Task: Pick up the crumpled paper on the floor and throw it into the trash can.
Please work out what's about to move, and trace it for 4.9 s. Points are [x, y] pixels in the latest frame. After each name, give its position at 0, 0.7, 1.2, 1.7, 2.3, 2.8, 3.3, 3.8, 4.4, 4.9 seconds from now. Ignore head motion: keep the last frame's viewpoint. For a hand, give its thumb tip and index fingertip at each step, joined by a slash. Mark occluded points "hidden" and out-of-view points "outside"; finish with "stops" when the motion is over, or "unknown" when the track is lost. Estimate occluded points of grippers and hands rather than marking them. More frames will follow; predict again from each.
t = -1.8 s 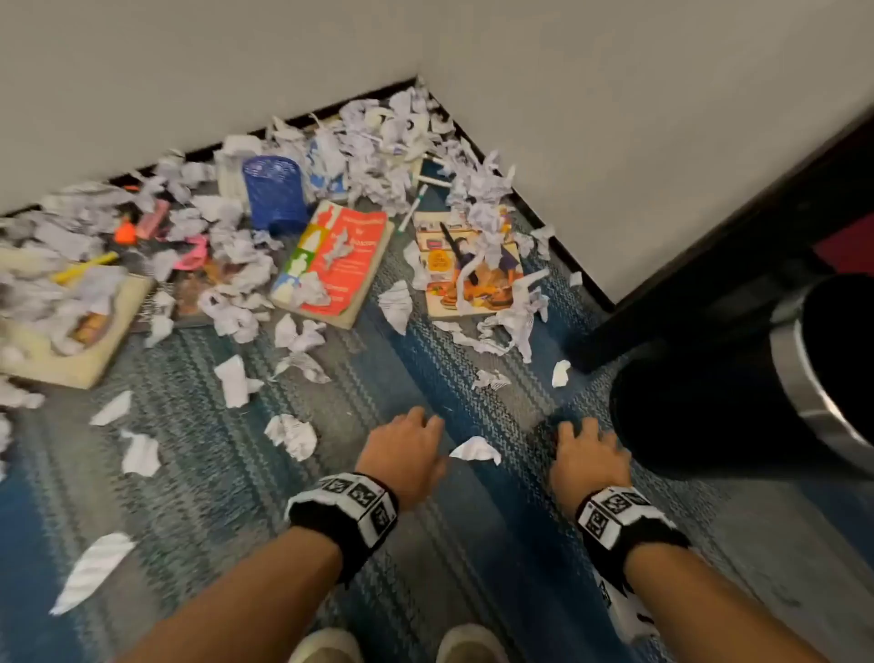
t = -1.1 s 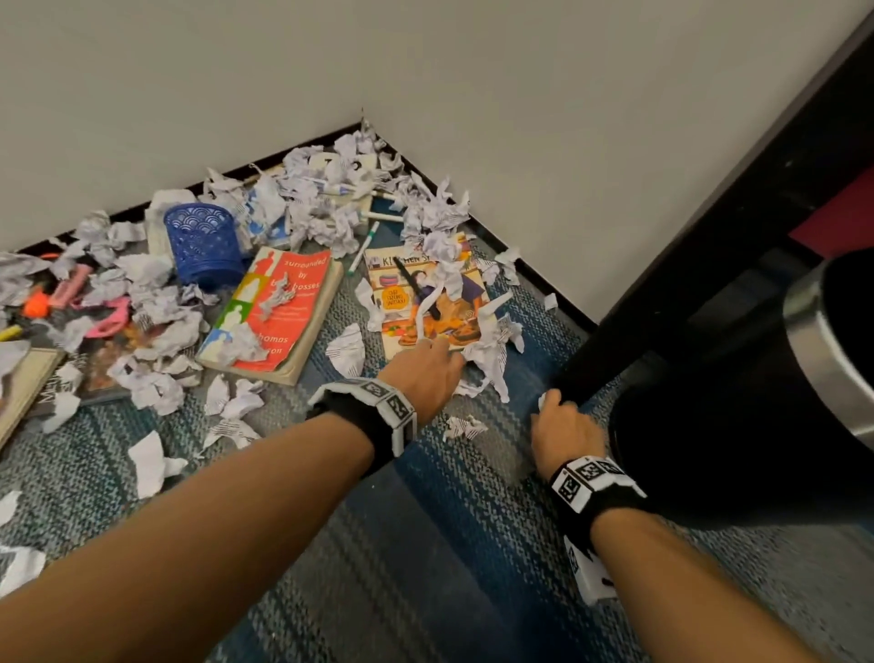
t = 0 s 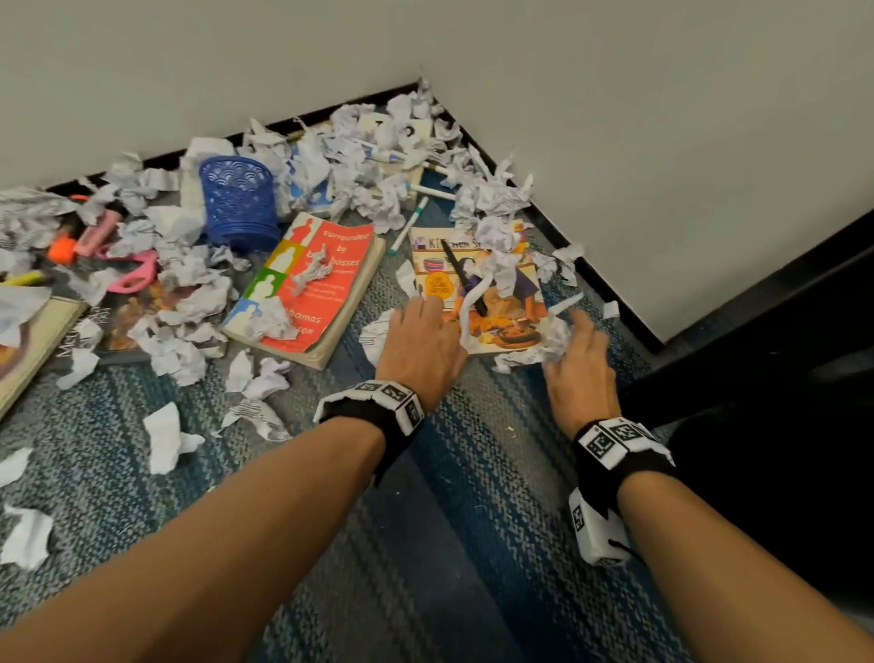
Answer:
bunch of crumpled white paper: [544, 342] [543, 330] [514, 298] [494, 276] [522, 325] [566, 364] outside outside hidden hidden
crumpled white paper scraps: [376, 336] hidden hidden hidden [479, 377] [652, 379] outside hidden hidden hidden
left hand: [457, 336]/[444, 342] [421, 298]/[427, 287] [431, 292]/[413, 279] [470, 305]/[440, 301] [454, 395]/[450, 390] [499, 334]/[517, 303] outside outside outside/[816, 310] [500, 247]/[486, 228]
right hand: [551, 351]/[566, 316] [539, 300]/[568, 307] [485, 284]/[467, 227] [493, 293]/[504, 261] [517, 326]/[530, 312] [554, 364]/[568, 358] outside outside outside [628, 307]/[634, 311]

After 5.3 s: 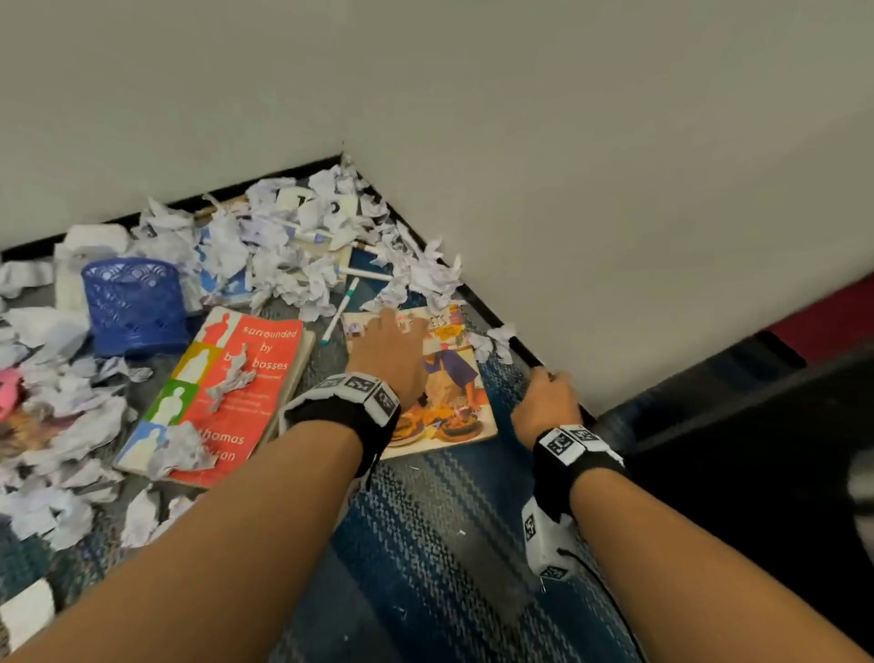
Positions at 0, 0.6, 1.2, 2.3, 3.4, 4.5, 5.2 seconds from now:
bunch of crumpled white paper: [426, 278] [426, 278] [426, 278] [407, 253] [595, 421] hidden hidden
left hand: [418, 359]/[416, 321] [436, 332]/[446, 308] [419, 290]/[384, 267] [343, 302]/[325, 282] [618, 414]/[595, 374] outside [82, 446]/[0, 483]
right hand: [520, 409]/[535, 381] [512, 354]/[509, 337] [498, 349]/[493, 333] [408, 263]/[416, 251] [607, 424]/[634, 435] outside [221, 480]/[241, 430]

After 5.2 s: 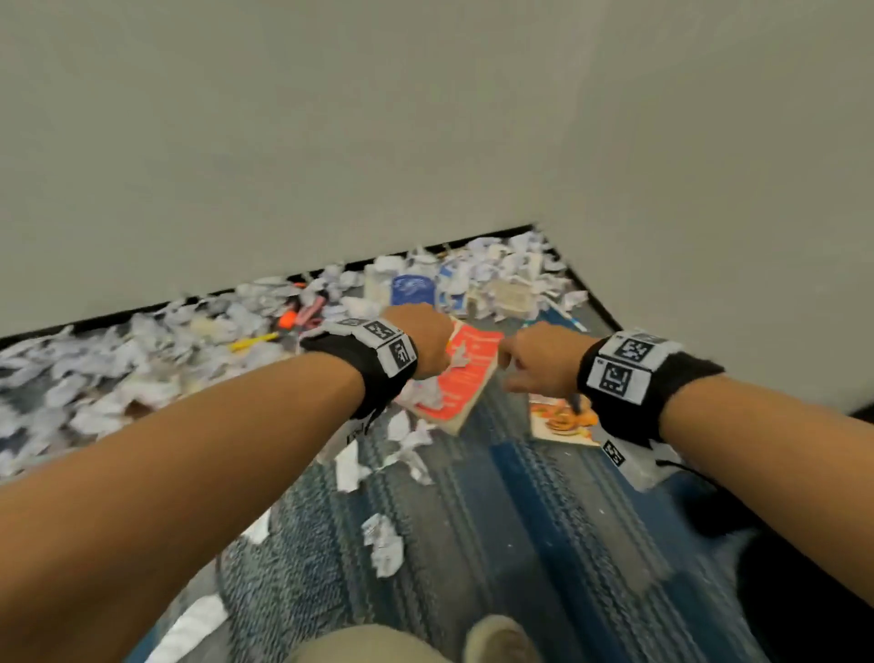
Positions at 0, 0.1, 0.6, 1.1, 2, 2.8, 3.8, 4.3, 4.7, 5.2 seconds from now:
crumpled white paper scraps: [350, 468] [350, 468] [341, 459] [310, 485] hidden [53, 580] [109, 512] [108, 606] [174, 513] hidden
bunch of crumpled white paper: [408, 444] [408, 444] [397, 436] [362, 465] [231, 479] [184, 492] [179, 478] outside [258, 484] [336, 396]
printed paper scrap: [188, 629] [188, 629] [188, 629] [188, 629] [188, 629] [188, 629] [188, 629] outside hidden hidden
left hand: [445, 351]/[426, 354] [387, 359]/[371, 358] [370, 498]/[351, 443] [319, 463]/[298, 488] [158, 588]/[146, 583] [89, 571]/[75, 586] [140, 510]/[110, 516] [148, 595]/[138, 618] [203, 512]/[190, 526] [303, 412]/[286, 367]
right hand: [500, 384]/[502, 367] [448, 404]/[448, 385] [389, 477]/[388, 437] [369, 475]/[380, 478] [211, 462]/[217, 446] [198, 486]/[186, 476] [192, 484]/[163, 467] outside/[212, 659] [273, 496]/[255, 480] [340, 400]/[344, 355]

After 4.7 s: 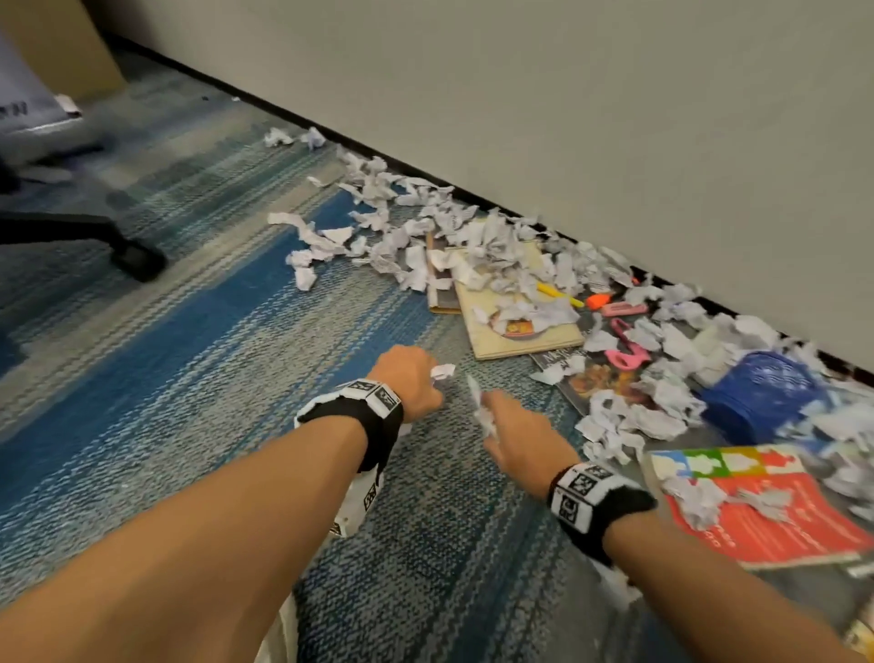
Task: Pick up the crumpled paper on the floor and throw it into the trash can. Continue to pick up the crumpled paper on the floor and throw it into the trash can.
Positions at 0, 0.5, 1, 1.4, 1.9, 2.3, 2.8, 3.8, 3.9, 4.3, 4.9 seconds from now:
bunch of crumpled white paper: [482, 410] [595, 407] [593, 390] [849, 480] hidden hidden hidden hidden hidden hidden hidden
left hand: [436, 389]/[422, 389] [561, 390]/[583, 340] [584, 374]/[570, 362] [832, 458]/[801, 432] unknown
right hand: [485, 431]/[483, 404] [600, 413]/[641, 378] [601, 421]/[600, 396] [857, 517]/[866, 484] unknown

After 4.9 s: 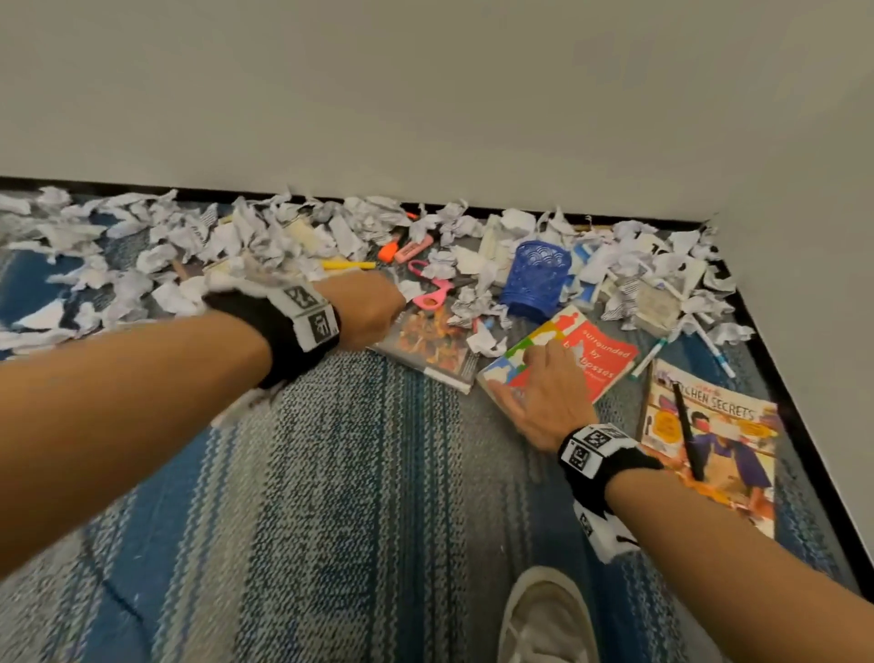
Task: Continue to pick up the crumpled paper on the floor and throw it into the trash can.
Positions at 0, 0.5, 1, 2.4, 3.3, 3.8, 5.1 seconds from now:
bunch of crumpled white paper: hidden hidden hidden hidden [697, 317] [717, 325] outside
crumpled white paper scraps: hidden [610, 255] [610, 255] [605, 244] [600, 234] hidden hidden
left hand: [379, 310]/[374, 320] [495, 297]/[457, 279] [510, 316]/[492, 308] [595, 279]/[598, 267] [620, 262]/[605, 246] [655, 266]/[644, 261] outside
right hand: [498, 375]/[528, 373] [558, 322]/[573, 320] [563, 349]/[570, 360] [659, 269]/[662, 261] [705, 307]/[705, 313] [733, 317]/[728, 330] outside

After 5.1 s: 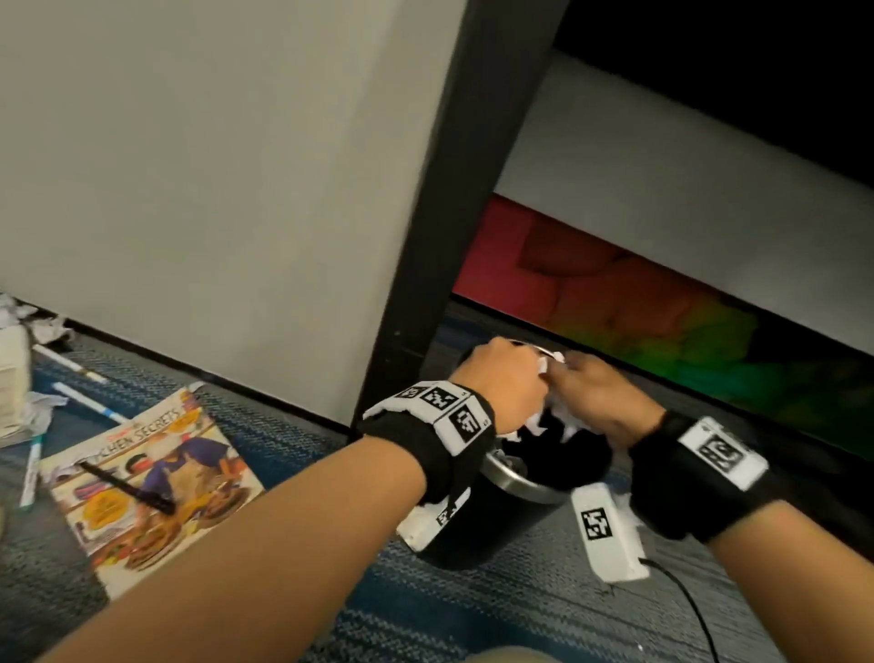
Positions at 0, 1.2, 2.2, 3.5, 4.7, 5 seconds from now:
left hand: [543, 378]/[532, 372] outside [67, 457]/[85, 433] outside outside outside
right hand: [531, 347]/[540, 384] [12, 347]/[89, 379] [185, 386]/[180, 384] outside outside outside

